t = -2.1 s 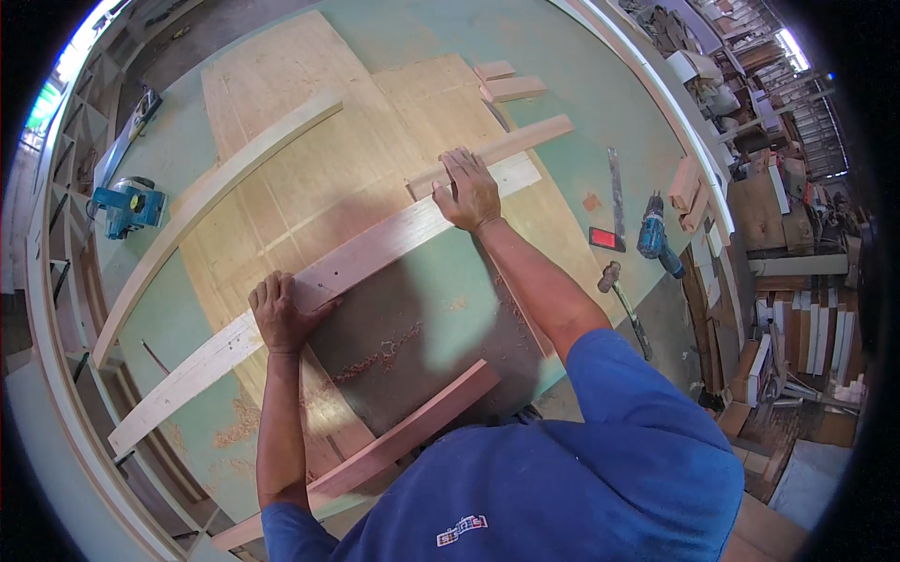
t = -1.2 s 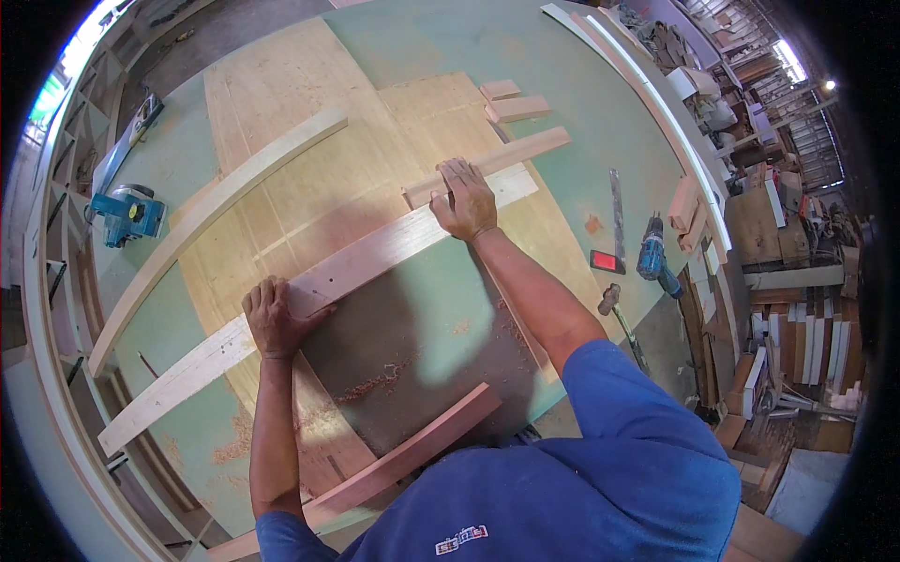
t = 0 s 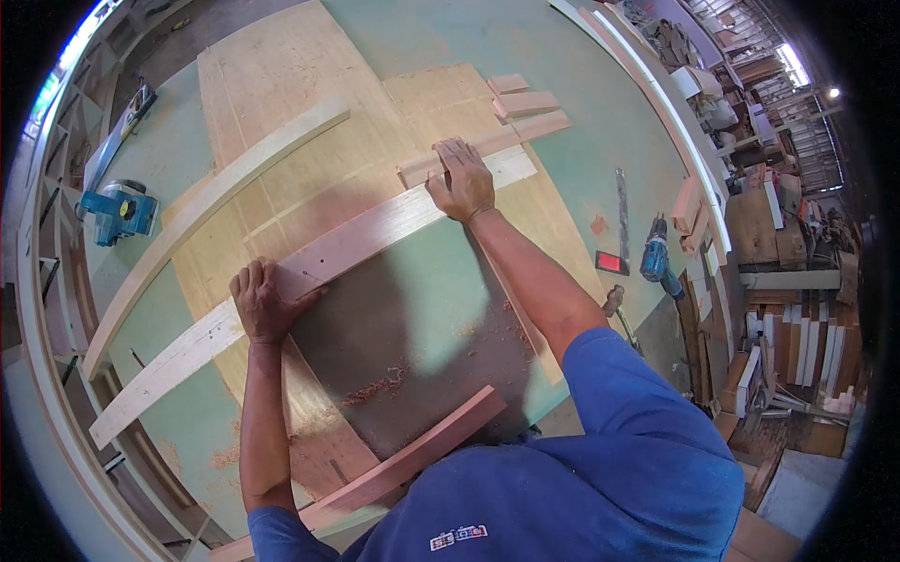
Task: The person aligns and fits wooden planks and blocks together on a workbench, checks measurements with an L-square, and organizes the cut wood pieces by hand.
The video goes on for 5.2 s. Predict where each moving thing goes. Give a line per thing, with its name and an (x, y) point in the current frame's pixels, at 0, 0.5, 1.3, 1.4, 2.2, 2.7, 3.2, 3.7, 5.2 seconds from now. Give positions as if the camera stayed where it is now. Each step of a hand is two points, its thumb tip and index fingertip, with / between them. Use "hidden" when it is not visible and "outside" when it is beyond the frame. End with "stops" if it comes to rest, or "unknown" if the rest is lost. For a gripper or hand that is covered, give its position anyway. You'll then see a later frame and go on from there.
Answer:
long white plank: (307, 270) (302, 263) (327, 311) (339, 325) (333, 308) (320, 310) (326, 314) (338, 334) (326, 341)
short wooden block: (461, 155) (455, 149) (496, 208) (508, 226) (684, 206) (696, 229) (706, 229) (697, 210) (702, 219)
long reddish wooden beam: (382, 478) (382, 478) (382, 478) (382, 478) (382, 478) (382, 478) (382, 478) (382, 478) (350, 492)
left hand: (319, 290)/(273, 264) (314, 282)/(271, 259) (346, 334)/(298, 314) (353, 352)/(306, 331) (319, 368)/(281, 345) (310, 365)/(268, 339) (318, 368)/(276, 344) (346, 361)/(308, 352) (317, 509)/(321, 470)
right hand: (432, 175)/(440, 145) (427, 169)/(435, 139) (449, 221)/(460, 188) (457, 238)/(468, 204) (664, 193)/(645, 190) (696, 216)/(699, 231) (674, 235)/(694, 242) (684, 227)/(684, 229) (504, 419)/(486, 398)

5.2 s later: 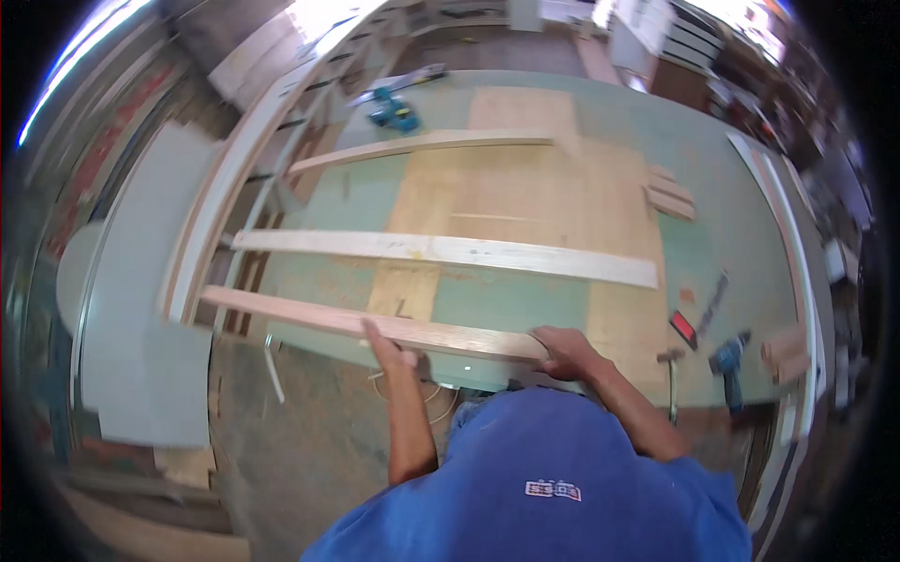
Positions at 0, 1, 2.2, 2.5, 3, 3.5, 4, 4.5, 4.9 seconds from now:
long reddish wooden beam: (387, 329) (653, 308) (678, 261) (668, 262) (672, 259) (671, 259) (672, 254) (668, 251) (664, 249)
left hand: (355, 319)/(383, 310) (638, 331)/(629, 310) (625, 261)/(616, 240) (618, 261)/(610, 239) (616, 261)/(609, 240) (577, 271)/(566, 238) (500, 281)/(483, 243) (500, 278)/(486, 244) (504, 283)/(490, 247)
right hand: (529, 367)/(527, 340) (724, 290)/(714, 286) (734, 266)/(727, 270) (727, 268)/(720, 281) (705, 249)/(710, 257) (605, 260)/(607, 239) (608, 260)/(609, 240) (583, 260)/(596, 238) (575, 255)/(596, 235)

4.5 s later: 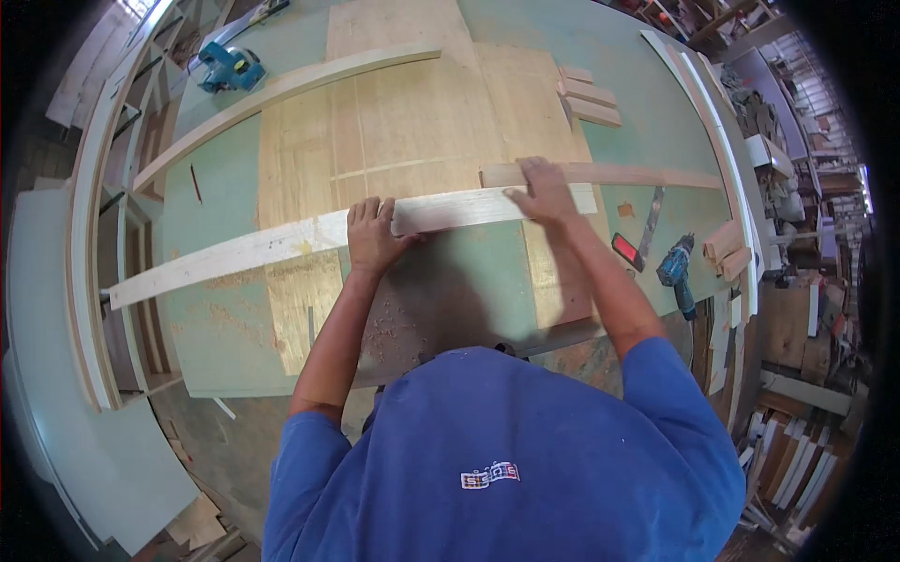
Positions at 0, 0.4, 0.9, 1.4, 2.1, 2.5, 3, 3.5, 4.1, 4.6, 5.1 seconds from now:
long white plank: (349, 228) (352, 232) (362, 214) (365, 199) (366, 183) (366, 178) (365, 173) (365, 166) (364, 158) (365, 151) (366, 144)
long reddish wooden beam: (612, 174) (611, 180) (607, 168) (600, 158) (599, 151) (596, 147) (595, 145) (592, 140) (590, 134) (591, 129) (637, 124)
left hand: (419, 236)/(391, 200) (425, 241)/(397, 202) (423, 221)/(396, 184) (420, 208)/(391, 172) (417, 197)/(389, 161) (416, 190)/(389, 157) (415, 186)/(388, 151) (414, 181)/(387, 148) (413, 173)/(385, 140) (411, 167)/(385, 135) (410, 162)/(382, 130)
right hand: (512, 192)/(521, 162) (501, 189)/(522, 162) (501, 169)/(518, 144) (499, 156)/(514, 132) (495, 146)/(510, 123) (494, 142)/(509, 119) (494, 138)/(508, 114) (492, 133)/(506, 110) (490, 126)/(505, 104) (489, 122)/(504, 100) (487, 117)/(501, 97)

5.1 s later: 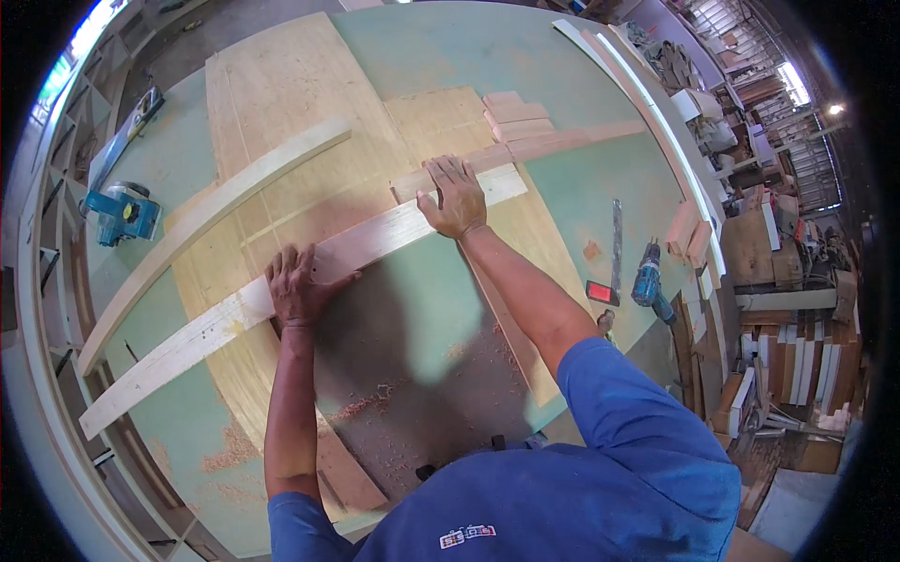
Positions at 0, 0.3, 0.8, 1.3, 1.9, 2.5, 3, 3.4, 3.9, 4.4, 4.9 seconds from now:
long white plank: (298, 278) (295, 275) (339, 339) (373, 368) (366, 353) (369, 372) (439, 377) (390, 381) (352, 377) stops
long reddish wooden beam: (577, 138) (577, 138) (577, 138) (577, 138) (577, 138) (572, 135) (584, 157) (581, 210) (555, 225) (551, 227) (546, 231)
short wooden block: (450, 171) (449, 169) (486, 228) (509, 258) (679, 236) (683, 227) stops
left hand: (351, 276)/(309, 247) (350, 272)/(307, 244) (376, 333)/(335, 308) (385, 379)/(339, 352) (374, 374)/(331, 356) (389, 387)/(333, 363) (525, 267)/(504, 271) (539, 283)/(526, 293) (531, 255)/(508, 233) (522, 262)/(498, 248) (515, 268)/(489, 249)
right hand: (421, 194)/(431, 162) (416, 190)/(426, 159) (441, 249)/(453, 215) (488, 274)/(484, 249) (672, 217)/(671, 229) (574, 148)/(569, 130) (589, 167)/(582, 148) (577, 226)/(571, 203) (563, 233)/(544, 218) (566, 238)/(555, 214) (562, 242)/(552, 217)

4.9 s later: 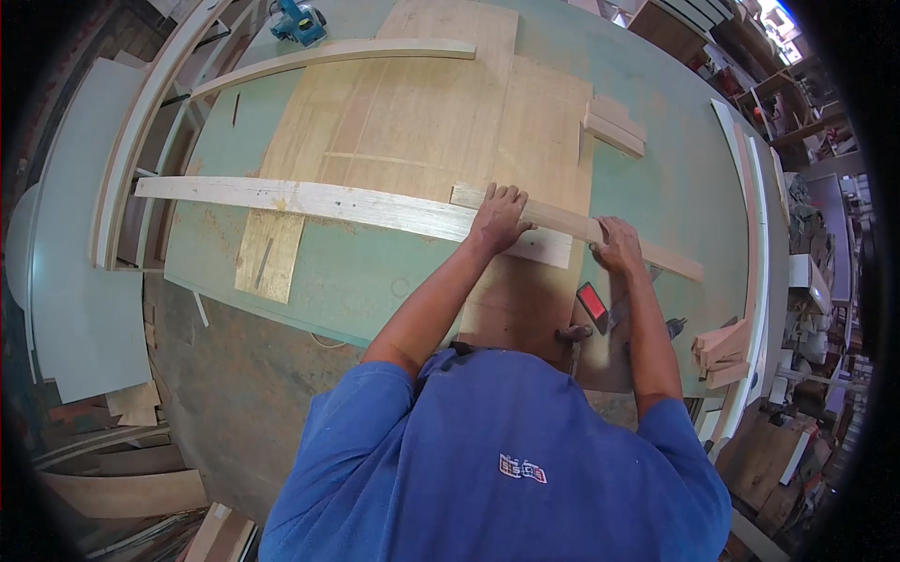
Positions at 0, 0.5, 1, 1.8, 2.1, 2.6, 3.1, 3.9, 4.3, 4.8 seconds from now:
long white plank: (349, 204) (344, 203) (339, 204) (354, 161) (358, 158) (362, 150) (365, 144) (368, 137) (370, 128) (372, 125)
long reddish wooden beam: (585, 228) (589, 229) (585, 228) (590, 188) (589, 185) (590, 177) (591, 171) (593, 166) (593, 159) (645, 170)
left hand: (533, 227)/(522, 197) (489, 226)/(481, 182) (359, 229)/(346, 189) (372, 187)/(362, 151) (372, 182)/(362, 146) (374, 174)/(365, 139) (377, 167)/(368, 130) (380, 160)/(371, 124) (382, 149)/(371, 116) (383, 144)/(372, 112)
right hand: (593, 245)/(597, 219) (488, 208)/(508, 188) (490, 202)/(514, 191) (502, 159)/(521, 149) (503, 154)/(521, 144) (505, 147)/(521, 136) (505, 139)/(522, 129) (508, 134)/(525, 123) (510, 125)/(524, 115) (509, 122)/(526, 113)

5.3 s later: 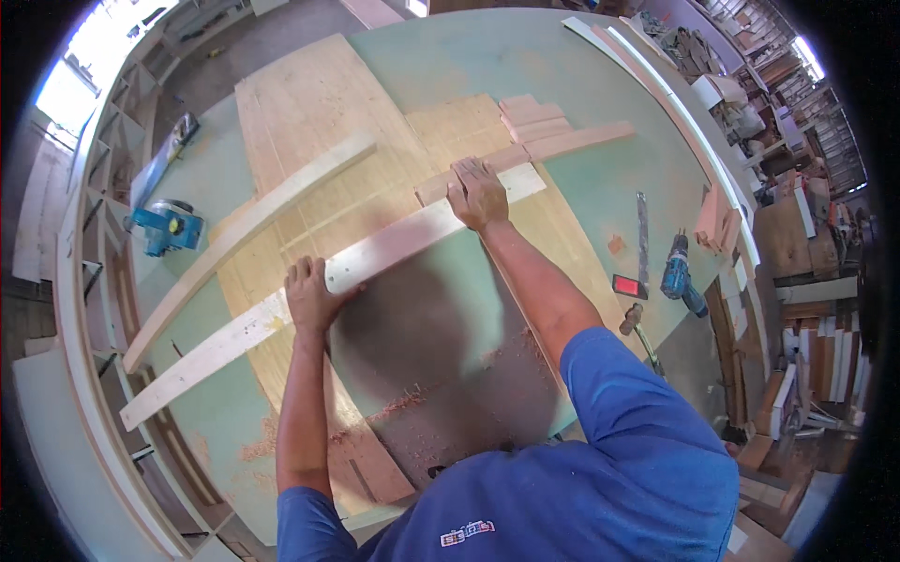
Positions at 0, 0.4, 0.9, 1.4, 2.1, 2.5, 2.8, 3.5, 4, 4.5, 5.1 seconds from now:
long white plank: (329, 277) (352, 308) (342, 340) (338, 339) (363, 361) (393, 357) (416, 357) (378, 366) (371, 370) stops
long reddish wooden beam: (579, 139) (579, 139) (579, 139) (579, 139) (579, 138) (605, 157) (628, 204) (574, 229) (559, 232) (549, 237) (543, 241)
short wooden block: (471, 173) (501, 211) (511, 251) (697, 212) (707, 214) stops
left hand: (359, 287)/(323, 269) (385, 328)/(344, 310) (391, 379)/(354, 355) (398, 369)/(358, 341) (452, 360)/(413, 354) (535, 297)/(516, 305) (592, 248)/(574, 263) (567, 305)/(547, 312) (546, 256)/(519, 225) (528, 255)/(510, 235) (518, 263)/(498, 242)
right hand: (450, 185)/(455, 163) (473, 227)/(481, 200) (513, 261)/(511, 243) (699, 211)/(696, 220) (579, 141)/(569, 122) (607, 171)/(604, 150) (633, 208)/(631, 182) (571, 235)/(563, 215) (565, 224)/(546, 211) (562, 234)/(540, 217) (535, 252)/(521, 227)

